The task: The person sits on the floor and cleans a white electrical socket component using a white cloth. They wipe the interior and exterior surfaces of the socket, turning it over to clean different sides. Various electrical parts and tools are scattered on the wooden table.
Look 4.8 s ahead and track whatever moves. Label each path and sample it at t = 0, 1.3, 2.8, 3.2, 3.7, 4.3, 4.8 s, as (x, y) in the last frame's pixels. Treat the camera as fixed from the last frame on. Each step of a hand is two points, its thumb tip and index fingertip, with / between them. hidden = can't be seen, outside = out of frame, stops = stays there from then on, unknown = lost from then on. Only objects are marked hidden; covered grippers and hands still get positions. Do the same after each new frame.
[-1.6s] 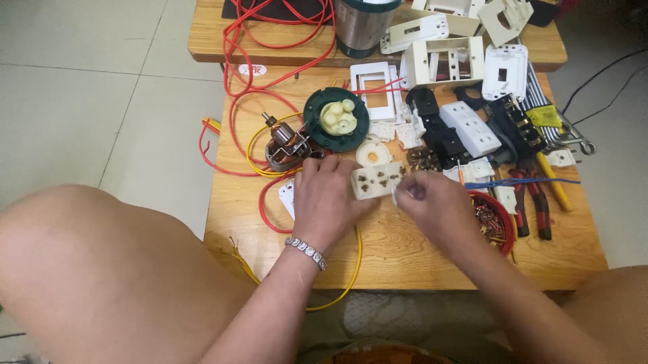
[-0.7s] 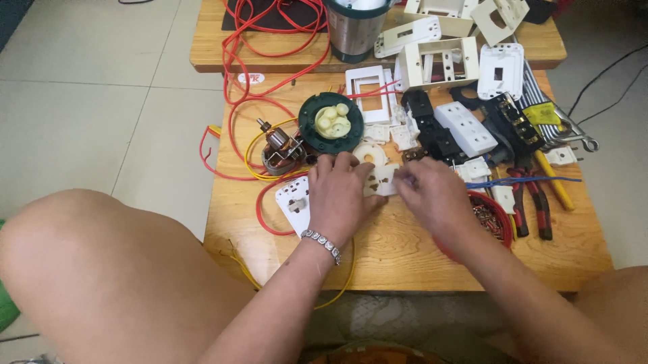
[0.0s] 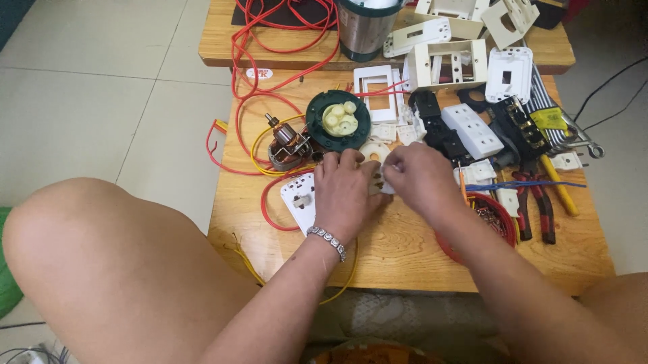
cream plastic socket box: (382, 179) (409, 162) (398, 171) (395, 167) (391, 167) (380, 171) (377, 172)
small white cloth: (388, 185) (428, 133) (416, 166) (390, 169) (418, 167) (392, 163) (385, 168)
left hand: (380, 196)/(377, 167) (415, 186)/(403, 129) (410, 189)/(396, 161) (402, 186)/(399, 154) (407, 179)/(380, 137) (397, 185)/(386, 163) (391, 182)/(378, 162)
right hand: (386, 172)/(390, 169) (441, 128)/(435, 116) (414, 160)/(415, 147) (390, 166)/(394, 157) (418, 159)/(415, 154) (402, 164)/(398, 154) (395, 171)/(390, 158)

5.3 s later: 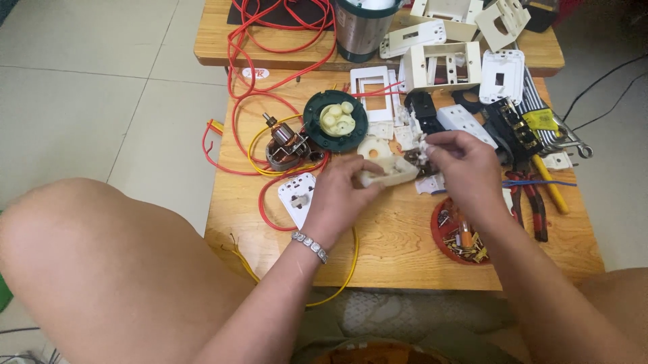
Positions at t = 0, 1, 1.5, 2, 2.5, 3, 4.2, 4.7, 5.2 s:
cream plastic socket box: (389, 172) (371, 170) (377, 170) (369, 169) (372, 165) (367, 163) (372, 161) (373, 160) (366, 165)
small white cloth: (425, 151) (380, 165) (377, 161) (373, 160) (374, 157) (367, 168) (380, 166) (380, 173) (370, 175)
left hand: (382, 188)/(381, 172) (381, 190)/(366, 151) (376, 190)/(366, 149) (371, 190)/(365, 147) (367, 188)/(364, 143) (362, 187)/(365, 141) (363, 186)/(368, 139) (363, 185)/(367, 137) (356, 186)/(371, 143)
right hand: (432, 155)/(428, 142) (380, 167)/(388, 164) (381, 158)/(386, 145) (372, 168)/(379, 163) (374, 153)/(374, 154) (373, 176)/(374, 169) (384, 169)/(388, 167) (381, 181)/(373, 169) (367, 183)/(366, 174)

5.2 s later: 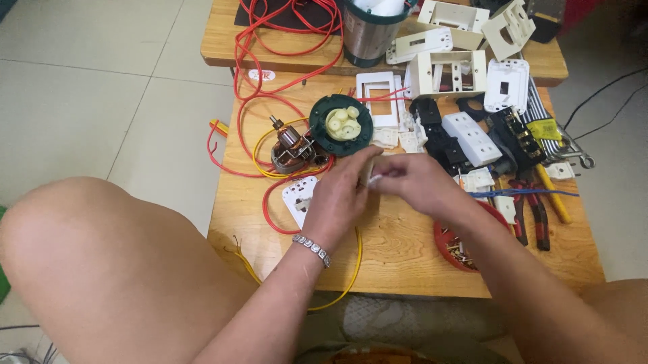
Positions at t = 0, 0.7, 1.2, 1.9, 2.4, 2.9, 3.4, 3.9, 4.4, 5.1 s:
cream plastic socket box: (372, 170) (377, 167) (379, 166) (375, 170) (384, 167) (385, 169) (386, 170) (385, 171) (387, 172) (392, 173)
small white cloth: (375, 180) (380, 178) (384, 176) (382, 174) (396, 176) (392, 176) (393, 176) (395, 179) (399, 178) (397, 183)
left hand: (361, 191)/(377, 148) (361, 191)/(377, 147) (363, 188)/(376, 146) (363, 188)/(379, 145) (363, 191)/(378, 145) (366, 194)/(382, 146) (369, 193)/(386, 148) (369, 194)/(389, 150) (371, 195)/(385, 151) (369, 195)/(393, 156)
right hand: (371, 188)/(370, 179) (381, 179)/(378, 173) (389, 171)/(392, 167) (387, 176)/(383, 163) (398, 180)/(403, 174) (396, 179)/(400, 175) (395, 177)/(400, 178) (391, 176)/(403, 182) (402, 180)/(406, 172) (397, 185)/(403, 187)

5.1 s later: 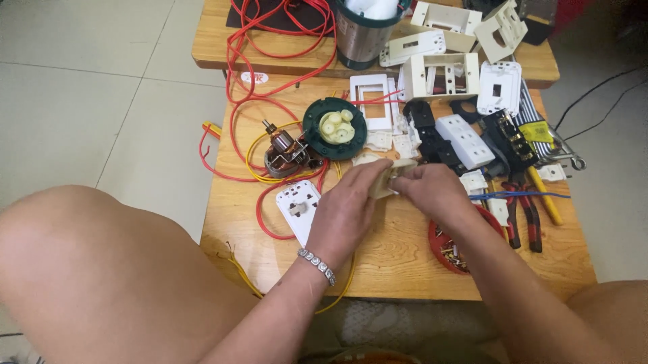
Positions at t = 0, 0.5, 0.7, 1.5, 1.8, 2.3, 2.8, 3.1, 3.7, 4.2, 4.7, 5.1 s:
small white cloth: (393, 186) (396, 194) (395, 193) (388, 186) (392, 183) hidden hidden hidden hidden hidden (377, 186) (374, 186)
left hand: (366, 199)/(389, 161) (373, 197)/(397, 167) (373, 196)/(396, 165) (372, 208)/(384, 166) (374, 205)/(382, 165) (378, 205)/(386, 166) (376, 205)/(383, 167) (380, 200)/(381, 165) (381, 201)/(381, 160) (381, 203)/(379, 163) (373, 203)/(374, 158) (365, 209)/(370, 160)
right hand: (393, 188)/(399, 190) (395, 188)/(399, 197) (393, 187)/(395, 194) (393, 185)/(393, 189) (396, 190)/(399, 184) (395, 185)/(395, 195) (383, 186)/(387, 198) (390, 189)/(391, 192) (389, 190)/(386, 193) (390, 193)/(384, 202) (378, 192)/(375, 190) (375, 195)/(377, 190)

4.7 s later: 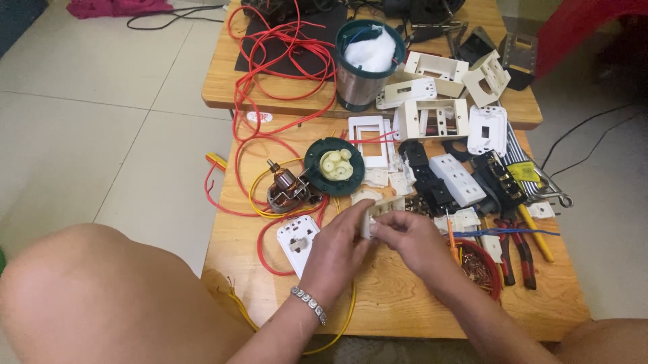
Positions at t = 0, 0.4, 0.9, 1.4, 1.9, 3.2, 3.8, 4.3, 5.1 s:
cream plastic socket box: (381, 214) (381, 215) (373, 225) (378, 218) (369, 217) (367, 211) (368, 211) (374, 211) (381, 213)
small white cloth: (372, 224) (369, 223) (373, 218) (390, 198) (371, 206) (369, 205) (370, 201) (380, 202) (400, 198)
right hand: (373, 231)/(370, 228) (370, 232)/(373, 227) (373, 224)/(371, 224) (396, 204)/(395, 203) (379, 216)/(378, 207) (371, 214)/(372, 207) (368, 211)/(372, 204) (379, 205)/(381, 200) (400, 203)/(402, 199)

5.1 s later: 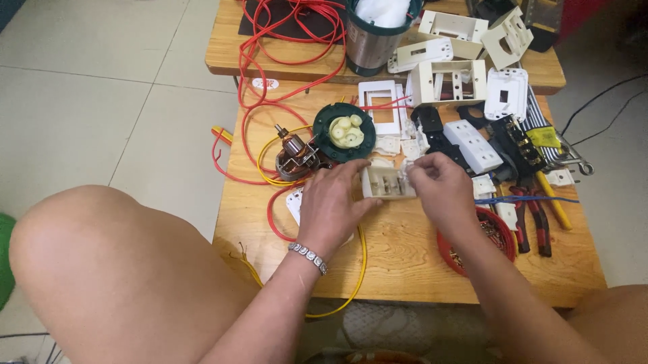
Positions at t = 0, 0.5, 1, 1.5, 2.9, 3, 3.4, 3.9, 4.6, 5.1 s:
cream plastic socket box: (388, 183) (378, 183) (380, 184) (385, 184) (383, 185) (382, 185) (381, 186) (392, 188) (392, 159) (401, 177)
small white cloth: (408, 168) (381, 177) (382, 176) (396, 173) (396, 179) (394, 179) (390, 177) (402, 168) (431, 131) (430, 139)
left hand: (376, 205)/(366, 164) (377, 206)/(368, 165) (377, 206)/(368, 166) (377, 205)/(365, 167) (379, 205)/(367, 166) (379, 206)/(365, 167) (379, 207)/(367, 167) (394, 216)/(374, 178) (395, 197)/(362, 150) (391, 151)/(390, 145)
right hand: (408, 173)/(410, 170) (386, 180)/(384, 175) (380, 176)/(379, 173) (398, 173)/(401, 166) (399, 186)/(399, 180) (396, 188)/(398, 181) (389, 184)/(396, 182) (401, 174)/(402, 169) (436, 132)/(431, 124) (442, 135)/(439, 126)

